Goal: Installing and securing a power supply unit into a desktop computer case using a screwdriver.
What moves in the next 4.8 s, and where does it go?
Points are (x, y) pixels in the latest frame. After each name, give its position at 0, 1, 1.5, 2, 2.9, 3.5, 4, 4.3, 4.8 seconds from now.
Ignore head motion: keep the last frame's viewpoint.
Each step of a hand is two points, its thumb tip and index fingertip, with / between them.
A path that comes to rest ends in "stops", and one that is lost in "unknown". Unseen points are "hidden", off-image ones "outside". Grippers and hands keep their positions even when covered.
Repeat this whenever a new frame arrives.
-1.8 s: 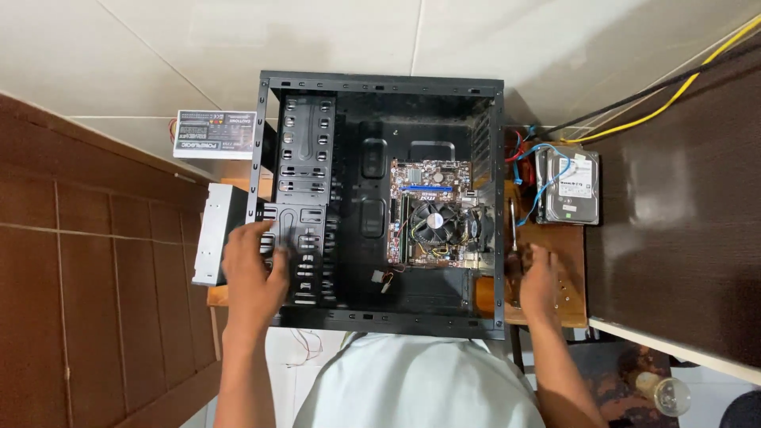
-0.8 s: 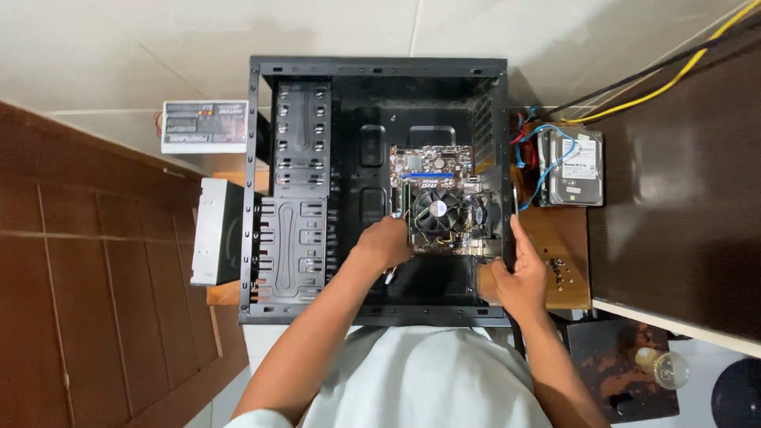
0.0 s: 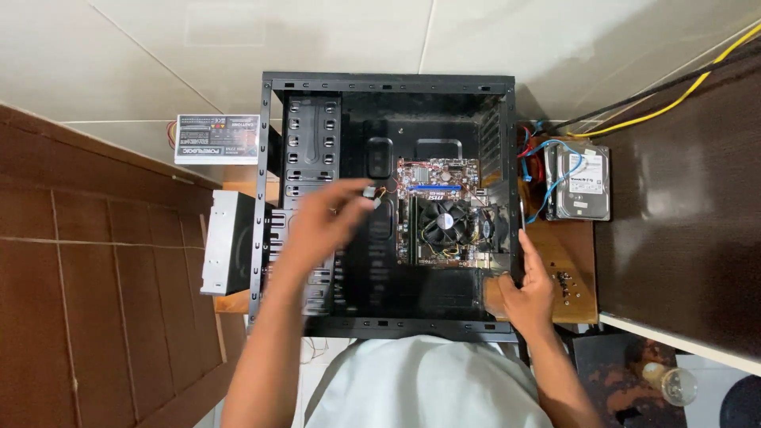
grey power supply unit: (218, 140) (193, 136) (180, 126) hidden (599, 190) (579, 210) (514, 228) (466, 238) (437, 239)
bundle of coloured power cables: (171, 134) hidden hidden (179, 313) (396, 139) (473, 136) (388, 190) (371, 199) (368, 208)
left hand: (364, 203)/(363, 186) (151, 169)/(146, 101) unknown
right hand: (508, 282)/(524, 232) (506, 271)/(522, 230) (482, 235)/(530, 183) unknown

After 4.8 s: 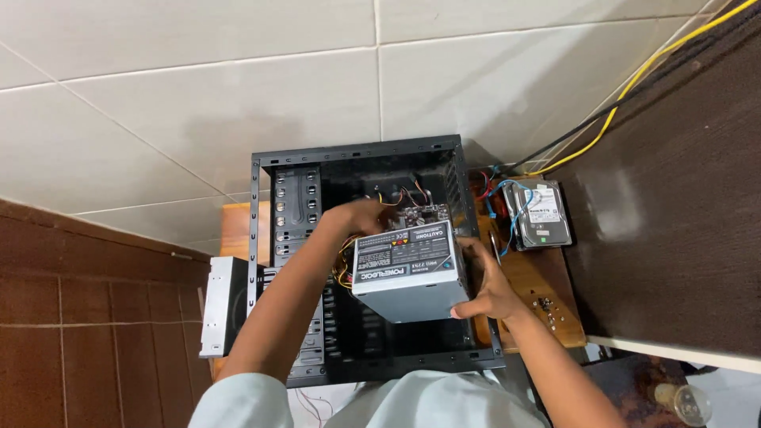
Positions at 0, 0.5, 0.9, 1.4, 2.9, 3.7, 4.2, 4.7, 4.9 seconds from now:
grey power supply unit: (409, 271) (398, 278) (397, 291) (411, 314) (408, 315) (408, 314) (415, 328) stops
bundle of coloured power cables: (347, 252) (355, 224) (362, 224) (362, 224) (359, 252) (360, 246) stops
left hand: (386, 240)/(390, 232) (368, 241)/(367, 229) (366, 326)/(384, 251) (385, 353)/(403, 280) (346, 200)/(343, 198) (378, 348)/(394, 286) (387, 352)/(402, 305) (407, 347)/(383, 317) (399, 348)/(390, 313)
right hand: (450, 313)/(454, 247) (438, 319)/(444, 252) (429, 333)/(438, 259) (419, 345)/(409, 281) (431, 345)/(412, 288) (437, 343)/(416, 285) (441, 339)/(425, 305) (490, 321)/(491, 318) (477, 348)/(467, 327)

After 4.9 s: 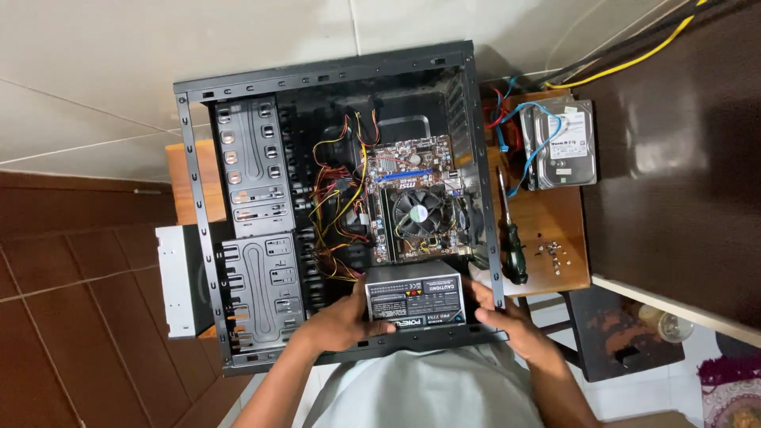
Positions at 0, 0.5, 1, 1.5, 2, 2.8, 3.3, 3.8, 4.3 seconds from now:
grey power supply unit: (414, 298) (431, 298) (441, 295) (441, 295) (443, 304) (443, 297) (443, 295) (442, 298) (441, 302)
bundle of coloured power cables: (339, 200) (339, 200) (339, 200) (339, 200) (339, 200) (351, 210) (346, 211) (338, 212) (337, 218)
left hand: (393, 328)/(382, 279) (399, 315)/(381, 272) (409, 313)/(388, 277) (415, 312)/(413, 294) (425, 323)/(400, 289) (368, 150)/(349, 126) (363, 144)/(358, 130) (323, 140)/(323, 139) (320, 146)/(318, 149)
right hand: (480, 314)/(468, 281) (500, 306)/(482, 283) (485, 305)/(480, 264) (467, 298)/(490, 250) (466, 296)/(492, 259) (479, 293)/(504, 262) (486, 290)/(505, 259) (475, 291)/(488, 262) (475, 292)/(485, 263)

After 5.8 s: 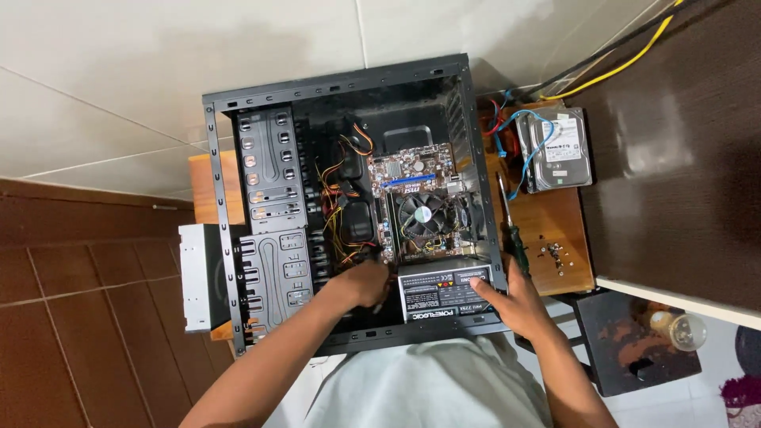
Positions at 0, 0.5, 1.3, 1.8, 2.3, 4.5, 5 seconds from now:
left hand: (383, 291)/(380, 288) (399, 243)/(399, 224) (418, 257)/(420, 259) (406, 261)/(416, 256) (411, 264)/(422, 257) (343, 245)/(349, 230) (280, 257)/(227, 248)
right hand: (475, 283)/(493, 253) (444, 203)/(442, 200) (445, 200)/(447, 206) (447, 230)/(449, 236) (452, 242)/(435, 239) unknown

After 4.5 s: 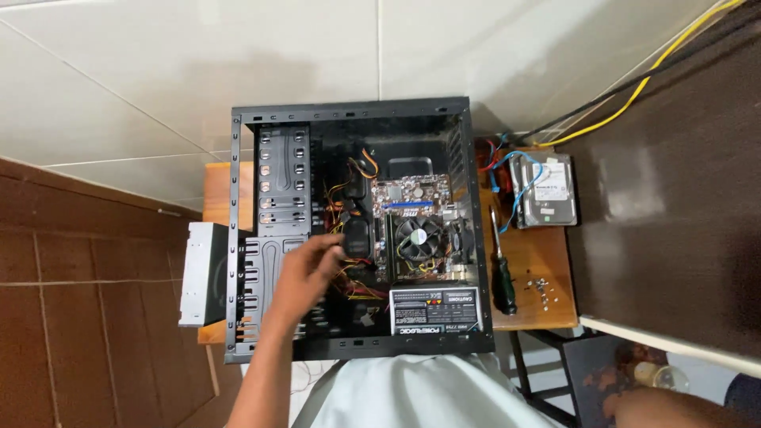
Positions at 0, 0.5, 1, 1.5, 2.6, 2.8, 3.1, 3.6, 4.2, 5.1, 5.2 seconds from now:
green-handled screwdriver: (501, 266) (501, 266) (501, 266) (545, 290) (561, 267) (555, 265) (603, 281) (562, 338) (561, 339) (561, 251) (554, 251)
left hand: (337, 251)/(344, 238) (277, 256)/(229, 242) (293, 264)/(253, 247) (288, 264)/(257, 250) (241, 257)/(231, 265) (242, 258)/(233, 260) (242, 259)/(233, 259) (243, 258)/(224, 257) (237, 260)/(220, 257) (242, 259)/(238, 277) (243, 259)/(236, 267)

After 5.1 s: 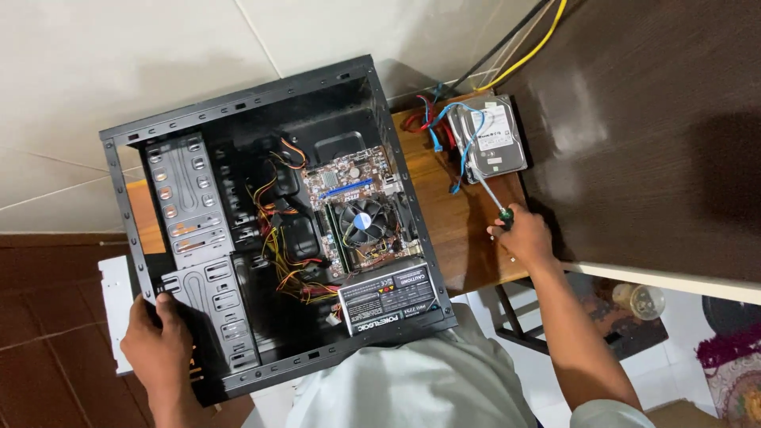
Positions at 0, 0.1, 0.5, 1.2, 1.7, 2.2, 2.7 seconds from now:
green-handled screwdriver: (498, 207) (493, 207) (541, 212) (500, 212) (532, 236) (451, 273) (422, 319)
small metal screw: hidden hidden hidden hidden (481, 251) (406, 304) (340, 312)
left hand: (158, 297)/(163, 316) (159, 296)/(158, 305) (160, 298)/(143, 294) (161, 304)/(138, 293) (301, 313)/(309, 302) (398, 316)/(399, 309) (345, 321)/(335, 310)
right hand: (490, 229)/(502, 226) (490, 228)/(499, 224) (504, 223)/(519, 225) (491, 235)/(502, 235) (488, 259)/(511, 256) (419, 303)/(432, 294) (441, 332)/(426, 308)

